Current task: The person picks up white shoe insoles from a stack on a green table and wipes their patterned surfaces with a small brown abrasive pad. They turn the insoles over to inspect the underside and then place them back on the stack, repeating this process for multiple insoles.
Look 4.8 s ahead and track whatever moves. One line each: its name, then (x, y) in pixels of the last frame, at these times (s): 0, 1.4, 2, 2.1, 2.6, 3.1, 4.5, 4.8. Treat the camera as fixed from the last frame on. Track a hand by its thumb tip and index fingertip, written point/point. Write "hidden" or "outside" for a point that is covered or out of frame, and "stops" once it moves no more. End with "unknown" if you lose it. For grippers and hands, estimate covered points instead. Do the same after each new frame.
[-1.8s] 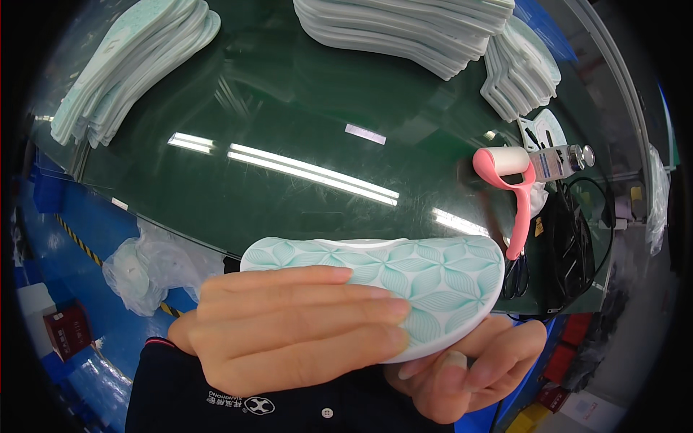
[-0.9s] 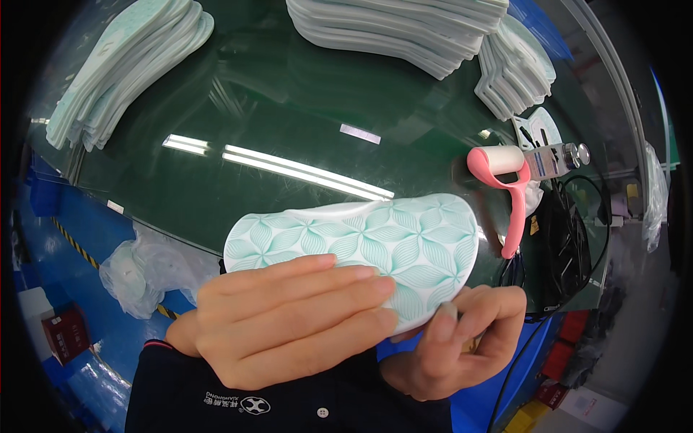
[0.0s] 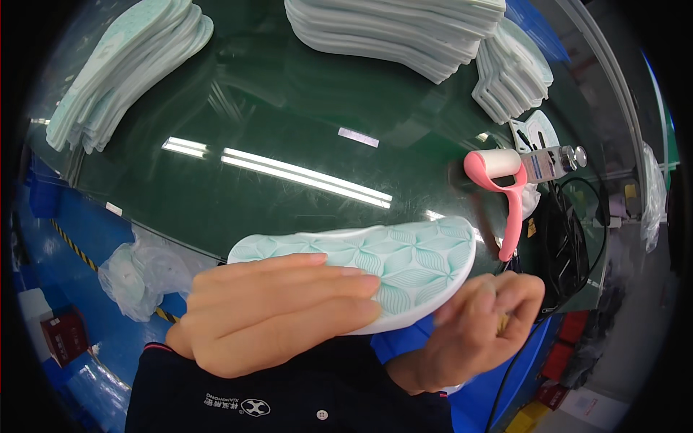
white insole with mint leaf pattern: (357, 273) (353, 268) (350, 268) (349, 270) (350, 267) (347, 281) (333, 261) (347, 271)
small brown abrasive pad: (504, 323) hidden (438, 362) (431, 365) (440, 353) hidden hidden hidden
left hand: (340, 313)/(346, 299) (368, 313)/(359, 299) (367, 316)/(361, 299) (366, 314)/(359, 298) (358, 303)/(362, 291) (372, 321)/(384, 293) (341, 312)/(347, 296) (345, 324)/(349, 309)
right hand: (474, 290)/(506, 292) (391, 328)/(440, 332) (367, 335)/(404, 348) (367, 335)/(405, 347) (392, 310)/(429, 326) (396, 350)/(468, 334) (456, 342)/(494, 325) (376, 352)/(418, 354)

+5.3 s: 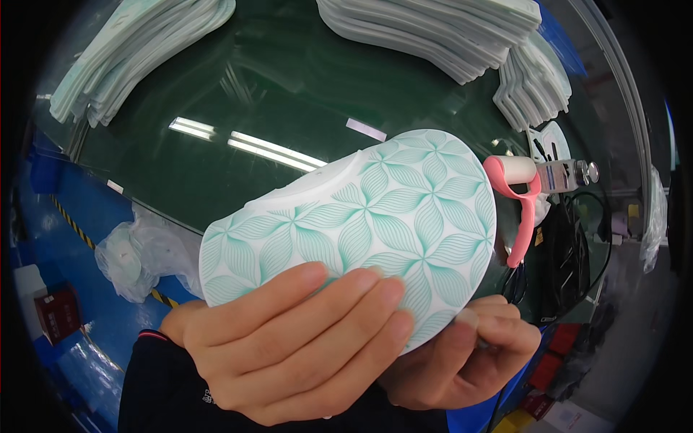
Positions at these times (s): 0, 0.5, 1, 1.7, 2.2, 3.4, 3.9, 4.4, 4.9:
white insole with mint leaf pattern: (352, 240) (362, 241) (382, 299) (373, 278) (375, 276) (376, 269) (372, 264) (375, 248) (368, 272)
left hand: (363, 335)/(382, 325) (373, 328)/(385, 318) (342, 378)/(358, 322) (371, 324)/(375, 299) (373, 313)/(382, 296) (377, 321)/(381, 306) (376, 316)/(383, 297) (380, 305)/(383, 291) (364, 316)/(375, 296)
right hand: (416, 326)/(469, 332) (389, 324)/(457, 338) (526, 344)/(524, 332) (456, 321)/(476, 333) (418, 308)/(463, 321) (443, 327)/(469, 338) (409, 316)/(467, 317) (388, 317)/(445, 316) (465, 262)/(497, 269)

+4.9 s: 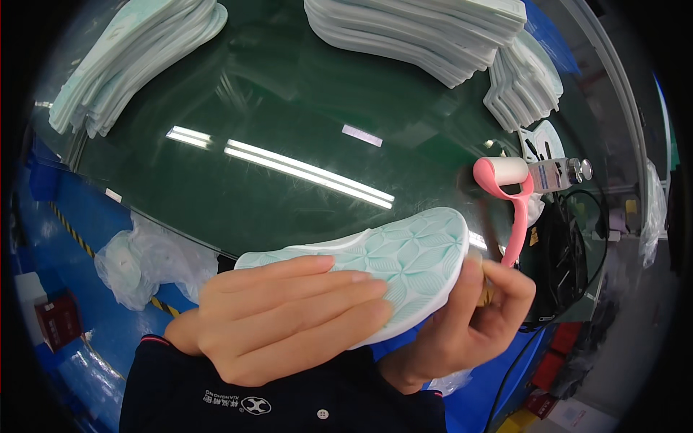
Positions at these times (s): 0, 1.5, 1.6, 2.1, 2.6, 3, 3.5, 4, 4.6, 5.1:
white insole with mint leaf pattern: (357, 276) (382, 312) (386, 310) (388, 309) (388, 307) (368, 297) (362, 298) (376, 277) (357, 248) (344, 272)
small brown abrasive pad: (485, 297) hidden hidden hidden hidden (487, 221) (472, 205) stops
left hand: (353, 317)/(364, 299) (302, 357)/(313, 330) (286, 363)/(314, 327) (282, 374)/(313, 326) (296, 362)/(321, 325) (317, 341)/(300, 318) (279, 324)/(293, 296) (291, 303)/(303, 291) (335, 280)/(339, 267) (347, 315)/(368, 277)
right hand: (454, 264)/(487, 271) (513, 355)/(523, 331) (519, 353)/(525, 325) (518, 350)/(519, 319) (445, 358)/(485, 340) (508, 220)/(516, 208) (421, 295)/(517, 240) (443, 312)/(557, 290) (420, 285)/(482, 261) (431, 353)/(564, 275)

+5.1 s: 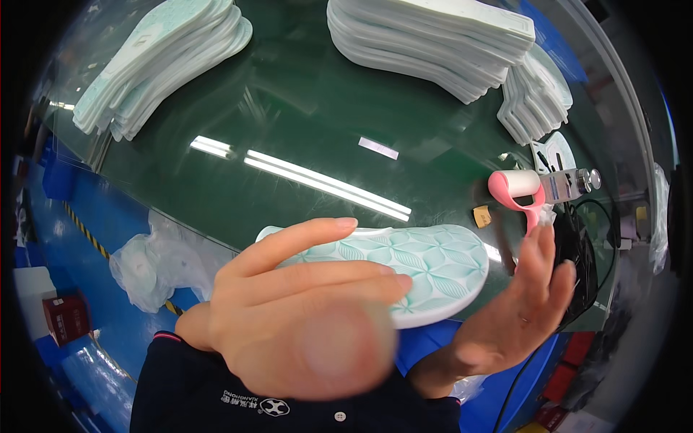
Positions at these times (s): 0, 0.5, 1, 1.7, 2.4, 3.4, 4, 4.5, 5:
white insole with mint leaf pattern: (377, 271) (418, 234) (414, 295) (406, 275) (413, 292) (402, 286) (454, 280) (463, 246) (408, 214)
left hand: (377, 311)/(399, 274) (385, 305)/(309, 123) (378, 333)/(383, 255) (370, 291)/(355, 273) (388, 314)/(412, 288) (307, 308)/(285, 267) (347, 322)/(351, 276) (362, 319)/(370, 261) (354, 273)/(364, 249)
right hand: (450, 344)/(567, 272) (490, 300)/(553, 247) (470, 290)/(509, 256) (445, 276)/(484, 256) (422, 330)/(466, 295) (433, 251)/(442, 221) (483, 325)/(511, 262) (499, 319)/(498, 257) (497, 228)/(499, 201)

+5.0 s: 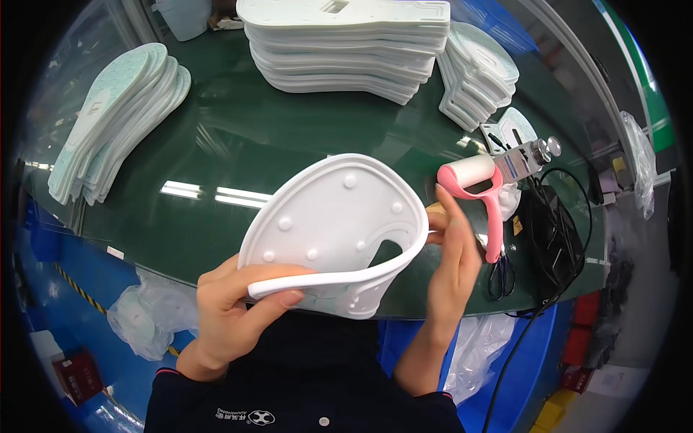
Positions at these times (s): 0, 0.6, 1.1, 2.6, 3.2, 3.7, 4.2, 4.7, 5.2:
white insole with mint leaf pattern: (338, 236) (353, 288) (347, 268) (375, 302) (372, 307) (383, 319) (372, 311) (359, 282) (364, 294)
left hand: (298, 299)/(301, 277) (312, 343)/(324, 321) (310, 329)/(319, 301) (330, 343)/(357, 317) (318, 344)/(346, 325) (333, 366)/(346, 341) (330, 341)/(332, 324) (320, 335)/(329, 310) (313, 350)/(317, 328)
right hand: (446, 225)/(446, 197) (432, 223)/(447, 196) (491, 252)/(495, 232) (355, 357)/(393, 366) (385, 351)/(430, 358) (374, 364)/(416, 379) (394, 332)/(440, 344) (346, 374)/(393, 382) (461, 259)/(477, 241)

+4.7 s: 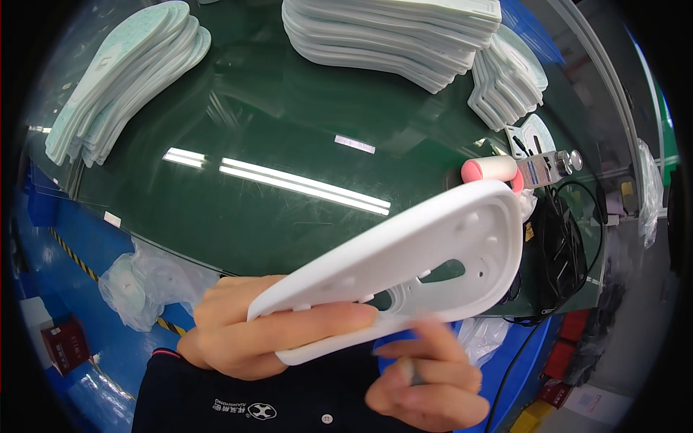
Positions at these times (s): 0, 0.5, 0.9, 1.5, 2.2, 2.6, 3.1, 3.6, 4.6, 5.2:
white insole with mint leaf pattern: (401, 276) (406, 290) (387, 280) (374, 290) (380, 305) (309, 290) (350, 313) (353, 296) (376, 292) (407, 301)
left hand: (347, 331)/(367, 305) (338, 347)/(354, 326) (314, 333)/(306, 302) (337, 260)/(338, 223) (338, 347)/(309, 314) (389, 400)/(343, 377) (325, 328)/(302, 306) (348, 334)/(342, 291) (337, 318)/(349, 311) (375, 305)/(355, 213)
right hand: (376, 376)/(428, 387) (486, 261)/(505, 246) (421, 350)/(463, 271) (433, 330)/(438, 333) (448, 303)/(462, 260) (360, 342)/(452, 265) (399, 324)/(507, 282) (394, 323)/(494, 252) (418, 271)/(465, 212) (427, 340)/(547, 258)

